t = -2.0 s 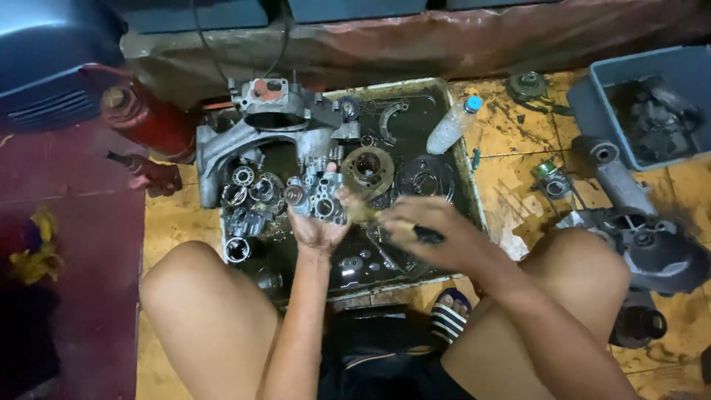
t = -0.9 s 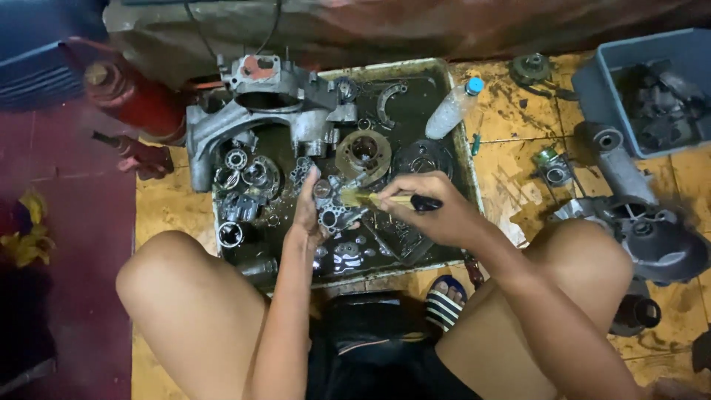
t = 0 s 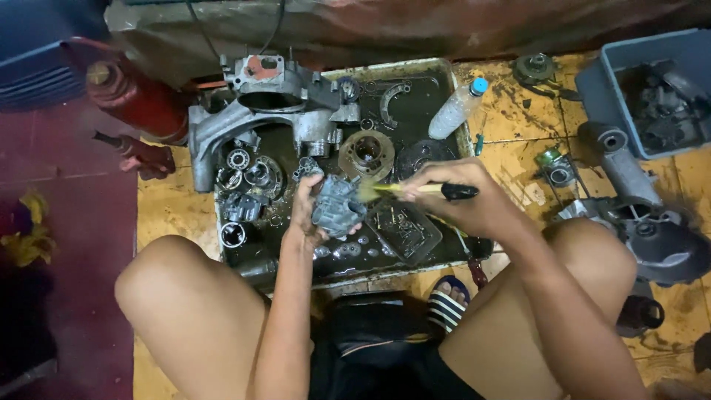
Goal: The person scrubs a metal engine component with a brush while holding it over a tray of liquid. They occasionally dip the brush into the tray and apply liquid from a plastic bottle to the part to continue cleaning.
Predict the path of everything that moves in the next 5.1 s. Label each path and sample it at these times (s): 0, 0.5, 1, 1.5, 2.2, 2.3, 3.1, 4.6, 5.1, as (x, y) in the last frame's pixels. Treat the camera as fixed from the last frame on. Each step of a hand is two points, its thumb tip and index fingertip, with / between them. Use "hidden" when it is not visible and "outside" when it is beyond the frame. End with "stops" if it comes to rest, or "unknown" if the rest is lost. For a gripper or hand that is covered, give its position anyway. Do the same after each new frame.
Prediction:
paintbrush with black-tipped wooden handle: (418, 190) (410, 191) (409, 169) (386, 195) (392, 191) (405, 165) (403, 181) (407, 177) (393, 195)
grey metal carburetor body: (338, 207) (334, 200) (342, 199) (348, 206) (346, 202) (351, 199) (356, 212) (345, 207) (328, 199)
left hand: (321, 170)/(348, 188) (309, 168)/(342, 181) (315, 167)/(355, 180) (335, 179)/(337, 188) (358, 199)/(345, 190) (364, 203)/(346, 191) (378, 226)/(348, 200) (325, 181)/(343, 187) (306, 178)/(329, 187)
right hand: (408, 203)/(404, 203) (407, 201)/(398, 199) (399, 179)/(393, 171) (374, 198)/(374, 201) (387, 194)/(387, 189) (399, 167)/(393, 168) (409, 166)/(404, 181) (400, 179)/(396, 180) (389, 204)/(380, 201)

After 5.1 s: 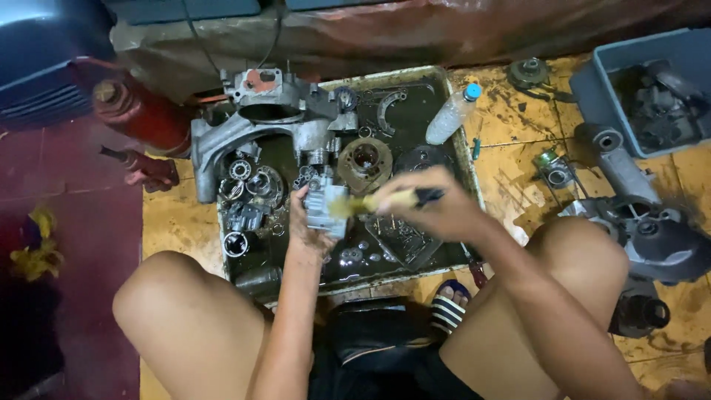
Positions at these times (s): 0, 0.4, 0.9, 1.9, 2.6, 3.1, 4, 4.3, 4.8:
paintbrush with black-tipped wooden handle: (386, 201) (364, 219) (368, 220) (371, 219) (331, 234) (306, 230) (330, 199) (336, 210) (352, 233)
grey metal carburetor body: (325, 208) (318, 199) (313, 193) (330, 232) (289, 228) (285, 223) (280, 220) (278, 215) (276, 225)
grey metal carburetor body with round cap: (306, 177) (306, 177) (306, 177) (306, 177) (306, 177) (306, 177) (306, 189) (304, 188) (311, 201)
left hand: (303, 188)/(326, 196) (305, 187)/(336, 184) (289, 190)/(332, 181) (333, 219)/(317, 223) (293, 224)/(287, 232) (285, 216)/(276, 219) (289, 229)/(281, 231) (284, 225)/(279, 228) (282, 197)/(309, 206)
right hand: (382, 210)/(373, 207) (361, 240)/(354, 234) (373, 236)/(365, 236) (365, 225)/(367, 226) (314, 219)/(320, 233) (295, 225)/(301, 226) (310, 195)/(324, 184) (312, 198)/(321, 194) (319, 207)/(328, 200)

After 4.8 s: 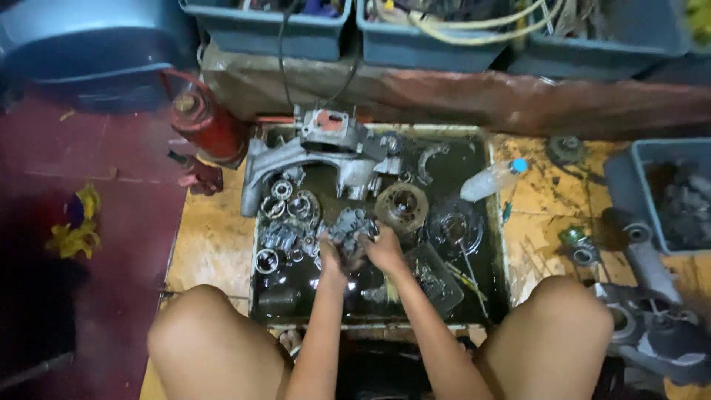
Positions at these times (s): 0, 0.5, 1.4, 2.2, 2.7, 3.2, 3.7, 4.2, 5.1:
paintbrush with black-tipped wooden handle: (384, 267) (440, 230) (451, 223) (480, 179) (506, 140) (474, 157) (492, 163) (506, 163) (525, 171)
clear plastic bottle with blue cap: (491, 181) (491, 181) (491, 181) (483, 165) (438, 168) (467, 211) (484, 221) (496, 223) (510, 232)
grey metal carburetor body with round cap: (351, 230) (359, 203) (356, 206) (360, 217) (347, 214) (359, 214) (363, 214) (363, 215) (369, 218)
left hand: (324, 221)/(344, 232) (346, 182)/(368, 179) (327, 184)/(356, 179) (338, 200)/(353, 198) (323, 192)/(343, 196) (339, 194)/(355, 198) (343, 201)/(361, 200) (344, 200)/(374, 193) (350, 204)/(362, 210)
right hand: (358, 237)/(365, 231) (431, 190)/(412, 193) (444, 202)/(437, 216) (470, 167)/(494, 166) (438, 192)/(423, 166) (421, 212)/(423, 216) (428, 219)/(433, 224) (439, 219)/(445, 223) (449, 220)/(451, 220)

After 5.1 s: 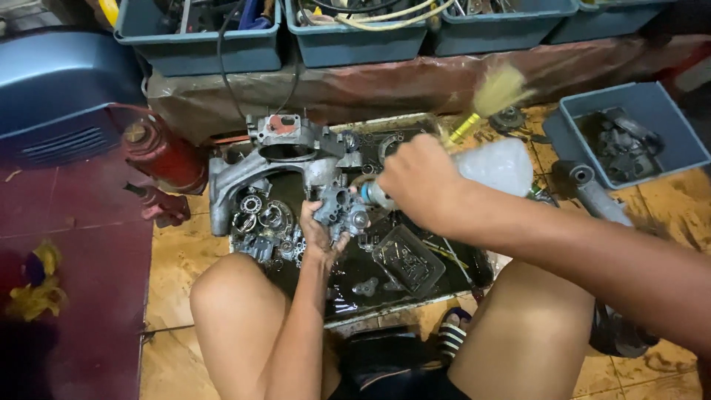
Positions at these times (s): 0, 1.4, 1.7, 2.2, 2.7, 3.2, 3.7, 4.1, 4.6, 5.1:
paintbrush with black-tipped wooden handle: (467, 126) (457, 167) (475, 182) (389, 197) (374, 191) (384, 184) (363, 212) (372, 202) (381, 209) (394, 191)
clear plastic bottle with blue cap: (461, 176) (445, 153) stops
grey metal carburetor body with round cap: (340, 211) (330, 213) (328, 207) (328, 212) (332, 218) (328, 211) (322, 207) (324, 206) stops
left hand: (319, 200)/(332, 206) (324, 196)/(327, 204) (312, 189)/(326, 194) (302, 196)/(321, 196) (312, 201)/(326, 202) (306, 195)/(323, 196) (306, 205)/(316, 203) (307, 200)/(315, 200) (307, 199)/(320, 198) (309, 199)/(325, 195)
right hand: (411, 187)/(413, 186) (435, 159)/(459, 153) (476, 171)/(465, 177) (387, 199)/(380, 195) (380, 185)/(374, 186) (391, 178)/(386, 181) (366, 212)/(359, 212) (375, 203)/(366, 205) (379, 218)/(369, 212) (387, 202)/(380, 201)

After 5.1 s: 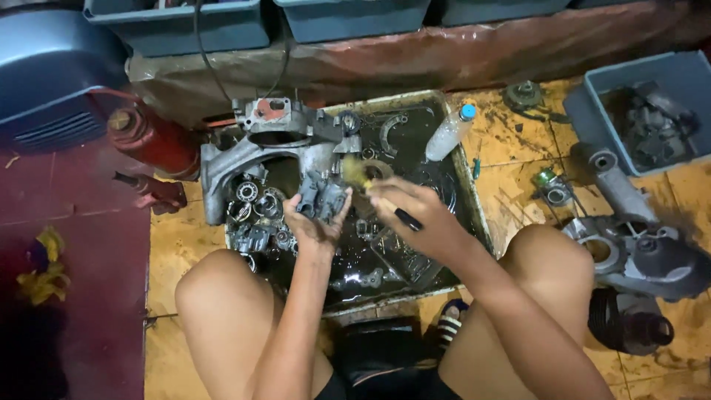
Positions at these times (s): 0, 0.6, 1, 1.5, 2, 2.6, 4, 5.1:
paintbrush with black-tipped wooden handle: (381, 193) (396, 179) (394, 183) (388, 194) (388, 197) (343, 225) (380, 186) (405, 197)
grey metal carburetor body with round cap: (321, 199) (335, 207) (340, 208) (341, 208) (342, 208) (334, 194) (340, 198) (340, 229)
left hand: (299, 192)/(318, 185) (309, 197)/(322, 196) (315, 188)/(328, 194) (320, 186)/(332, 195) (319, 191)/(339, 193) (308, 188)/(322, 187) (295, 171)/(333, 169) (306, 198)/(359, 192)
right hand: (372, 206)/(366, 203) (390, 180)/(383, 177) (385, 186)/(383, 184) (390, 203)/(379, 200) (384, 201)/(382, 199) (340, 245)/(332, 232) (373, 187)/(372, 190) (401, 211)/(400, 207)

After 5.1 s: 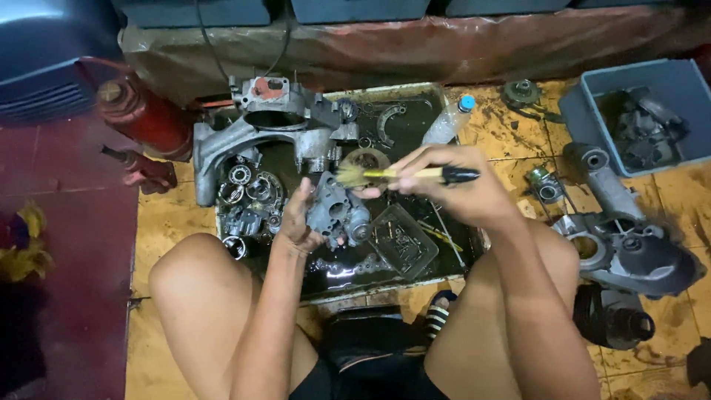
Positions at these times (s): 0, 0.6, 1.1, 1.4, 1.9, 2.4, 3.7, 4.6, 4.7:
paintbrush with black-tipped wooden handle: (407, 176) (447, 189) (498, 148) (476, 138) (447, 145) (436, 124) (412, 142) (419, 136) (420, 135)
grey metal carburetor body with round cap: (337, 211) (343, 204) (346, 184) (349, 189) (355, 198) (339, 186) (336, 180) (321, 174) (323, 173)
left hand: (305, 176)/(358, 175) (301, 167)/(370, 163) (304, 173)/(367, 155) (331, 156)/(364, 159) (324, 153)/(372, 154) (321, 145)/(356, 157) (316, 147)/(332, 155) (301, 145)/(338, 141) (300, 143)/(337, 139)
right hand: (401, 189)/(400, 186) (434, 206)/(431, 191) (519, 139)/(522, 213) (493, 130)/(483, 142) (463, 149)/(451, 146) (440, 118)/(441, 117) (402, 138)/(404, 137) (399, 138)/(406, 131) (409, 132)/(415, 126)

